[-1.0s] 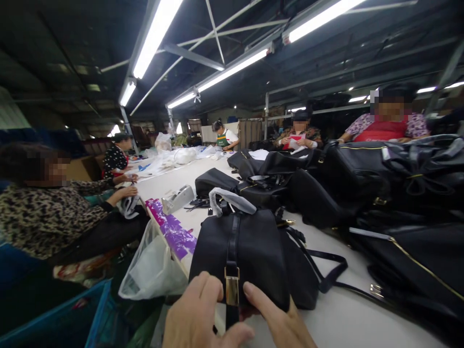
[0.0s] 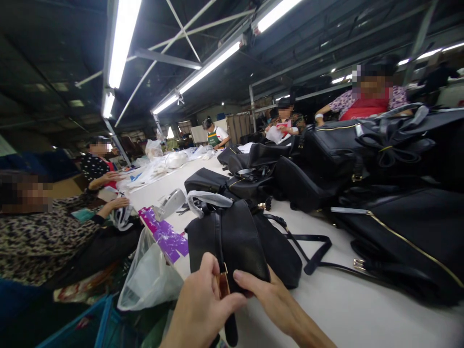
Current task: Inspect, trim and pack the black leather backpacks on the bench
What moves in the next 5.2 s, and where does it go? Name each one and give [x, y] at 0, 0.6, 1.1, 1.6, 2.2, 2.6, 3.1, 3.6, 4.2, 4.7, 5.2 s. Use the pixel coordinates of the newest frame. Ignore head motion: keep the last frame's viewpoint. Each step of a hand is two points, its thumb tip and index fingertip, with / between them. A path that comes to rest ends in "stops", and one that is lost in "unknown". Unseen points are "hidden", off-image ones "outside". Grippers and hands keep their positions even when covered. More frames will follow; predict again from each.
black leather backpack with gold buckle and wrapped handle: [241, 247] [244, 246] [245, 244] [248, 243] [250, 242] [248, 243] [248, 243] [249, 244] [247, 251] stops
left hand: [234, 294]/[218, 283] [229, 286]/[217, 276] [236, 280]/[221, 269] [240, 288]/[227, 285] [230, 289]/[237, 291] [234, 290]/[238, 295] [233, 286]/[234, 296] [229, 282]/[232, 298] [215, 280]/[215, 293] unknown
right hand: [235, 272]/[233, 279] [234, 274]/[226, 283] [243, 268]/[238, 281] [245, 268]/[240, 275] [246, 269]/[242, 271] [243, 268]/[244, 278] [241, 269]/[247, 285] [240, 268]/[238, 283] [239, 272]/[235, 283] unknown

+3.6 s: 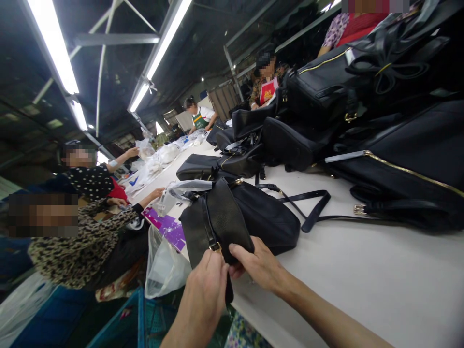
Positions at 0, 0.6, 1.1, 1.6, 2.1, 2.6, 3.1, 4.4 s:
black leather backpack with gold buckle and wrapped handle: [236, 220] [236, 228] [235, 229] [234, 230] [229, 230] stops
left hand: [220, 262]/[226, 276] [207, 264]/[208, 276] unknown

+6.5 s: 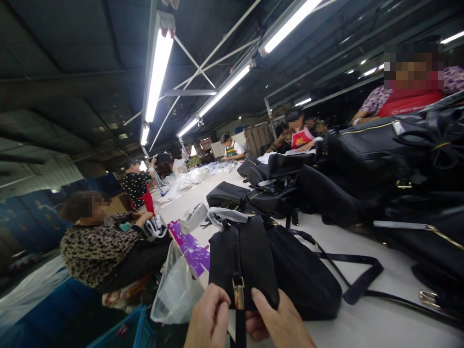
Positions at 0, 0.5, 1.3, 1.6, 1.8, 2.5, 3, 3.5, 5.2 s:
left hand: [225, 299]/[229, 315] [239, 296]/[236, 313] [224, 294]/[228, 308] [222, 288]/[228, 301] [217, 276]/[215, 285] [184, 336]/outside [212, 325]/[219, 326] [235, 313]/[243, 325] unknown

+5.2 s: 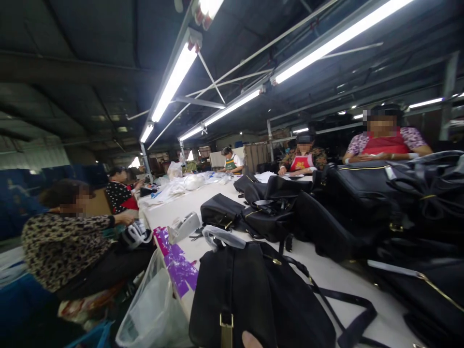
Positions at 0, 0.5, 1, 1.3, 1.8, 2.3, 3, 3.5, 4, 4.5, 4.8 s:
black leather backpack with gold buckle and wrapped handle: hidden [260, 298] [262, 301] [264, 305] [258, 308] [258, 307] [260, 309] [259, 310] [264, 312] [263, 318] [266, 318]

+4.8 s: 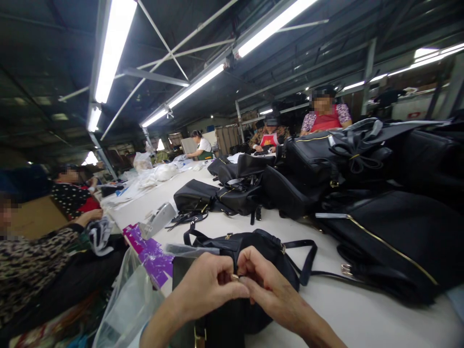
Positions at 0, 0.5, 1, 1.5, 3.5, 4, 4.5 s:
black leather backpack with gold buckle and wrapped handle: [235, 288] [234, 290] [236, 289] [236, 288] hidden hidden [195, 282]
left hand: [243, 285]/[227, 292] [239, 284]/[234, 300] [230, 284]/[235, 290] [225, 279]/[234, 294] unknown

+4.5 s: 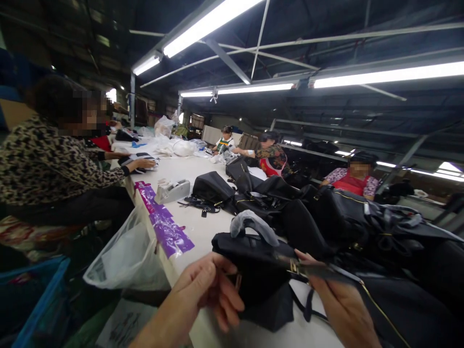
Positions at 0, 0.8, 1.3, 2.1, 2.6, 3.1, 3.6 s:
black leather backpack with gold buckle and wrapped handle: [257, 276] [269, 265] [255, 276] [253, 265] [266, 261] [257, 275] [271, 265]
left hand: [217, 265]/[234, 276] [236, 243]/[250, 224] [241, 220]/[247, 218] [214, 281]/[220, 276] [224, 232]/[227, 234] [264, 215]/[265, 214] [276, 209]/[283, 206]
right hand: [307, 272]/[299, 276] [285, 258]/[272, 259] [289, 265]/[274, 263] [285, 244]/[277, 252] [304, 214]/[301, 219] [336, 274]/[345, 294] [290, 241]/[288, 246]

